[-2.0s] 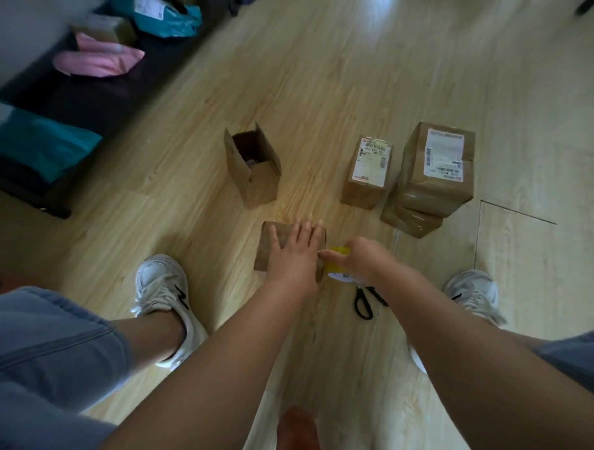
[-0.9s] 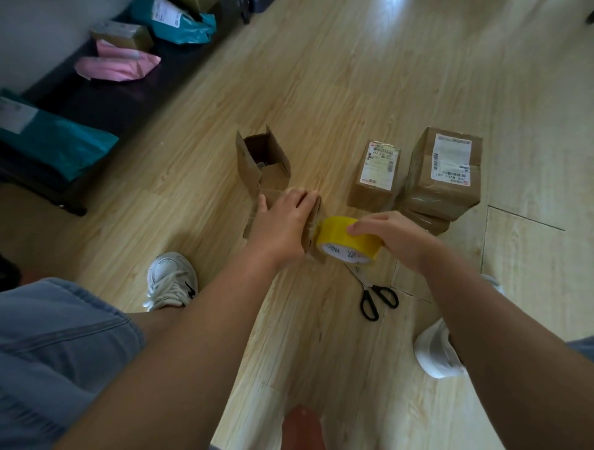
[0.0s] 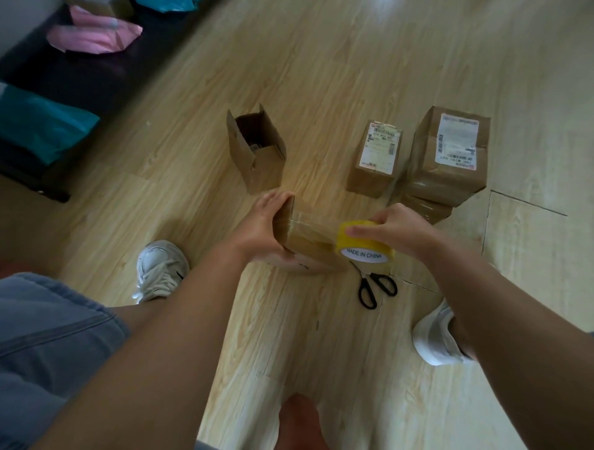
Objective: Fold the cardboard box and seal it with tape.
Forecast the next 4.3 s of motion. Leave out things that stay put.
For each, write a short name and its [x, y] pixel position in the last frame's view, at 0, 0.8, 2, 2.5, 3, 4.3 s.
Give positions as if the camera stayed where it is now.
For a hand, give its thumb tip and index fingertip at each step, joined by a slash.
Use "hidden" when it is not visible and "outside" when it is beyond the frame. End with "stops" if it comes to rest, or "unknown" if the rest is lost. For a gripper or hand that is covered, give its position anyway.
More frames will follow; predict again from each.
plain brown cardboard box with a small tear: [306, 239] [293, 239] [292, 238] [291, 236] [290, 236] [299, 263]
yellow tape roll: [365, 242] [355, 242] [348, 238] [346, 238] [346, 239] [350, 236]
left hand: [296, 261]/[291, 191] [266, 268]/[253, 202] [262, 265]/[242, 208] [292, 265]/[292, 221] [311, 265]/[323, 225] [307, 278]/[300, 208]
right hand: [343, 227]/[369, 242] [334, 229]/[366, 237] [337, 220]/[355, 228] [335, 220]/[353, 221] [335, 223]/[353, 224] [341, 194]/[370, 218]

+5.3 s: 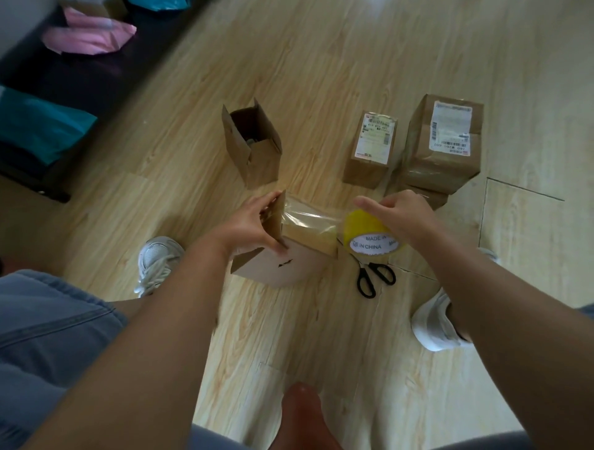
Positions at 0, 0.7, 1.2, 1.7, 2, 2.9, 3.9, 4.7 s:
plain brown cardboard box with a small tear: [291, 241] [305, 229] [290, 231] [292, 236] [290, 235] [287, 231] [281, 234] [285, 240]
yellow tape roll: [371, 233] [364, 224] [337, 225] [332, 233] [329, 232] [335, 217] [334, 210] [334, 210]
black-handled scissors: [368, 271] [368, 271] [368, 271] [368, 271] [368, 271] [368, 271] [361, 265] [379, 224]
left hand: [288, 257]/[280, 192] [295, 254]/[290, 190] [276, 263]/[264, 199] [303, 216]/[295, 189] [308, 215]/[292, 195] [298, 211]/[276, 210] [295, 214]/[285, 214] [303, 214]/[282, 200]
right hand: [355, 199]/[388, 222] [342, 208]/[376, 227] [317, 210]/[347, 219] [323, 210]/[338, 230] [325, 212]/[339, 230] [326, 217]/[340, 191] [363, 277]/[381, 274] [356, 238]/[364, 240]

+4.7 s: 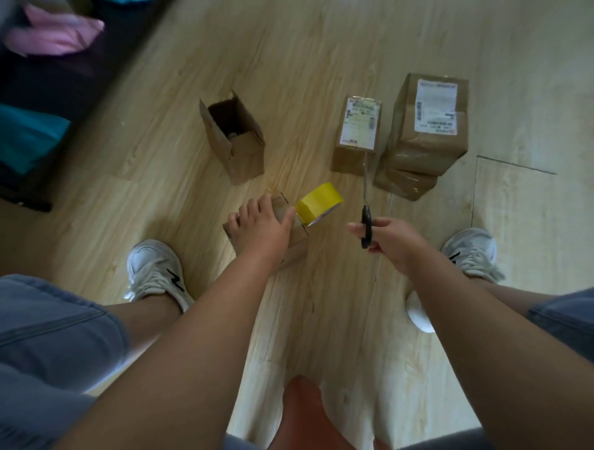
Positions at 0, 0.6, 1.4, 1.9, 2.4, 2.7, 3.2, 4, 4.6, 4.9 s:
yellow tape roll: [319, 203] [319, 203] [316, 196] [316, 198] [314, 192] [314, 190] [314, 182] [310, 178] [308, 172] [304, 171]
black-handled scissors: [366, 212] [348, 251] [328, 239] [321, 240] [318, 240] [320, 240] [318, 238] [364, 242] [363, 249] [363, 249]
left hand: [289, 206]/[267, 194] [280, 202]/[260, 194] [292, 198]/[303, 183] [312, 190]/[305, 190] [306, 187]/[305, 185] [304, 188]/[306, 184] [303, 180]/[304, 178] [303, 178]/[303, 175] [300, 177]/[301, 173] [298, 175]/[300, 171]
right hand: [344, 227]/[353, 228] [341, 264]/[354, 274] [315, 251]/[324, 261] [303, 253]/[323, 266] [301, 251]/[320, 265] [304, 256]/[324, 265] [303, 252]/[327, 258] [358, 247]/[372, 253] [288, 216]/[294, 202] [285, 219]/[286, 202]

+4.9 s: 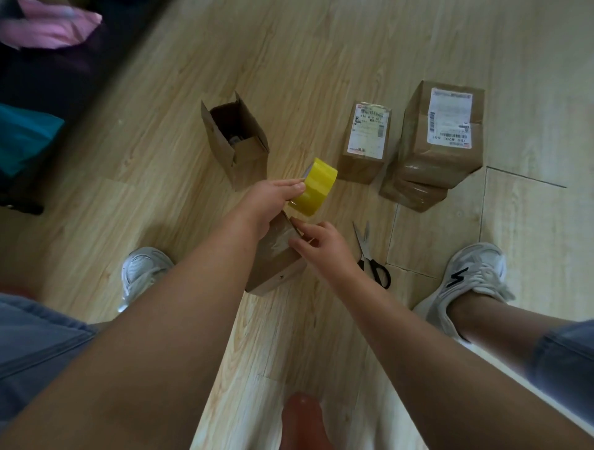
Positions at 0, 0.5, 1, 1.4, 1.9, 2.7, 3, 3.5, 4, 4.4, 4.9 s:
plain brown cardboard box with a small tear: [277, 255] [277, 255] [277, 255] [277, 255] [277, 255] [277, 255] [277, 255] [277, 255] [275, 258] [276, 257] [308, 250]
yellow tape roll: [313, 186] [311, 182] [323, 204] [362, 287] [351, 266] [380, 251] [374, 246] [384, 234] [382, 256] [385, 284] [385, 284]
left hand: [305, 188]/[306, 183] [302, 184]/[303, 180] [312, 182]/[317, 178] [326, 195]/[337, 188] [300, 182]/[298, 176] [309, 192]/[315, 176] [316, 227]/[319, 182] [292, 225]/[290, 187] [301, 249]/[273, 185] [284, 276]/[266, 195] [295, 234]/[291, 157]
right hand: [290, 234]/[291, 215] [292, 235]/[298, 230] [341, 191]/[349, 147] [346, 225]/[349, 205] [345, 212]/[350, 202] [335, 197]/[349, 205] [342, 214]/[352, 215] [384, 242]/[382, 239] [380, 271]/[378, 274] [361, 250]/[355, 231] [338, 277]/[322, 200]

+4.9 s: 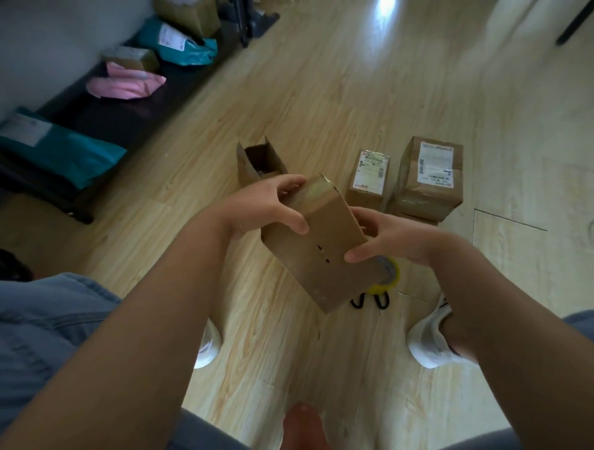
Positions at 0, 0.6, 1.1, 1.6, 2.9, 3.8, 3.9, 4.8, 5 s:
plain brown cardboard box with a small tear: [320, 244] [343, 201] [327, 220] [318, 216] [296, 256] stops
yellow tape roll: [382, 274] [382, 274] [382, 274] [382, 274] [371, 266] [371, 262] [370, 260] [323, 247] [323, 248]
left hand: [312, 230]/[311, 180] [326, 208]/[306, 203] [322, 213]/[303, 224] [318, 225]/[291, 226] [281, 249]/[280, 243] [312, 251]/[323, 247] [314, 245]/[324, 241] [307, 229]/[306, 232] [301, 224]/[307, 234]
right hand: [342, 267]/[332, 215] [359, 197]/[354, 211] [345, 223]/[348, 236] [340, 231]/[346, 239] [380, 254]/[381, 250] [382, 280]/[376, 274] [387, 272]/[376, 272] [335, 251]/[323, 244] [336, 249]/[326, 244]

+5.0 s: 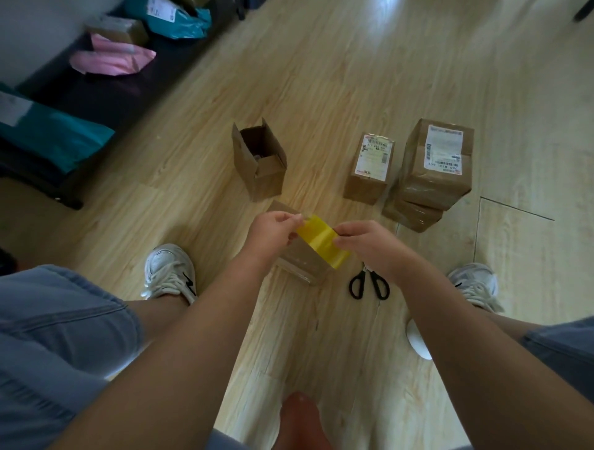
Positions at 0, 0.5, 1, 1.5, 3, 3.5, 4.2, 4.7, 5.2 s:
yellow tape roll: [323, 241] [324, 250] [330, 254] [325, 258] [319, 244] [321, 247] [317, 243] [317, 244] [332, 248]
left hand: [299, 213]/[306, 224] [300, 224]/[299, 230] [294, 218]/[293, 225] [269, 211]/[264, 215] [251, 215]/[249, 223] [260, 227]/[255, 235] [258, 220]/[258, 222] [264, 226]/[264, 235] [264, 227]/[265, 235]
right hand: [336, 239]/[325, 234] [322, 248]/[321, 248] [314, 229]/[326, 248] [309, 227]/[329, 250] [309, 226]/[333, 240] [310, 226]/[331, 239] [310, 225]/[330, 240] [303, 227]/[330, 242] [319, 229]/[343, 247]

